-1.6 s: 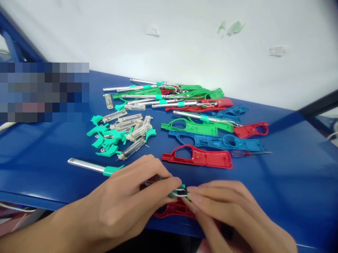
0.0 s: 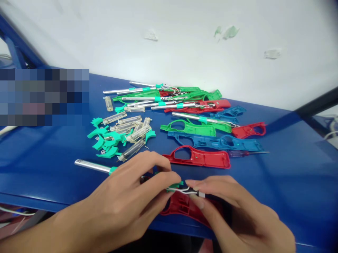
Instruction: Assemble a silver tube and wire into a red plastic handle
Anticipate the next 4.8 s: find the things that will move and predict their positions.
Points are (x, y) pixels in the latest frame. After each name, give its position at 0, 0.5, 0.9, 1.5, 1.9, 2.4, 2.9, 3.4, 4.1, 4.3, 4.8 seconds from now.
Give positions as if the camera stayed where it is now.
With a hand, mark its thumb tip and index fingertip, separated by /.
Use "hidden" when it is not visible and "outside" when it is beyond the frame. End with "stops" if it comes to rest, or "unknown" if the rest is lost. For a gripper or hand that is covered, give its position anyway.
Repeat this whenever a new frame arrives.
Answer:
silver tube with green collar and wires: (114, 170) (114, 170) (117, 170) (115, 171) (119, 170) (120, 168) (122, 164) stops
red plastic handle half: (184, 206) (184, 206) (184, 206) (184, 206) (189, 214) (191, 214) (191, 213) (163, 220) (144, 227) (150, 220) (152, 216)
green plastic trigger: (174, 186) (173, 189) (168, 180) (165, 187) (172, 190) (180, 193) (181, 192) (177, 191) (180, 190) (183, 194) (182, 196)
left hand: (164, 185)/(178, 184) (162, 184)/(180, 186) (161, 187)/(190, 190) (156, 197)/(184, 181) (175, 199)/(185, 200) (171, 199)/(180, 193) (169, 198)/(177, 188) (176, 195)/(176, 191) (168, 188)/(184, 188) (165, 188)/(180, 193) (161, 182)/(179, 196)
right hand: (198, 192)/(197, 193) (197, 191)/(194, 194) (200, 194)/(191, 194) (195, 196)/(188, 196) (197, 192)/(192, 194) (198, 193)/(191, 195) (196, 195)/(192, 199) (196, 197)/(192, 208) (198, 193)/(196, 197) (196, 196)/(193, 200) (193, 200)/(203, 202)

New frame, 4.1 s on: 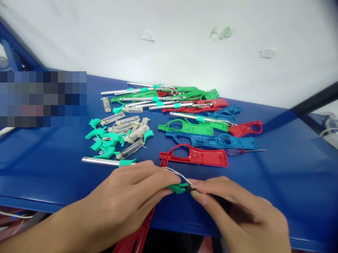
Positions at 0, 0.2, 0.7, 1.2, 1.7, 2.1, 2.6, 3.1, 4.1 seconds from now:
red plastic handle half: (143, 225) (148, 218) (150, 215) (152, 215) (151, 227) (153, 223) (153, 223) (155, 220) (155, 221)
green plastic trigger: (177, 188) (180, 192) (179, 194) (181, 197) (182, 201) (183, 202) (183, 203) (183, 199) (182, 199)
left hand: (166, 186)/(181, 186) (162, 186)/(178, 191) (158, 180)/(176, 194) (160, 183)/(176, 195) (166, 196)/(176, 194) (168, 195)/(178, 193) (169, 197)/(178, 197) (157, 192)/(175, 191) (159, 185)/(175, 192)
right hand: (196, 191)/(193, 195) (193, 194)/(190, 197) (191, 198)/(199, 199) (191, 200)/(199, 212) (189, 203)/(201, 217) (192, 203)/(202, 224) (198, 200)/(201, 220) (193, 200)/(204, 215) (198, 198)/(205, 214)

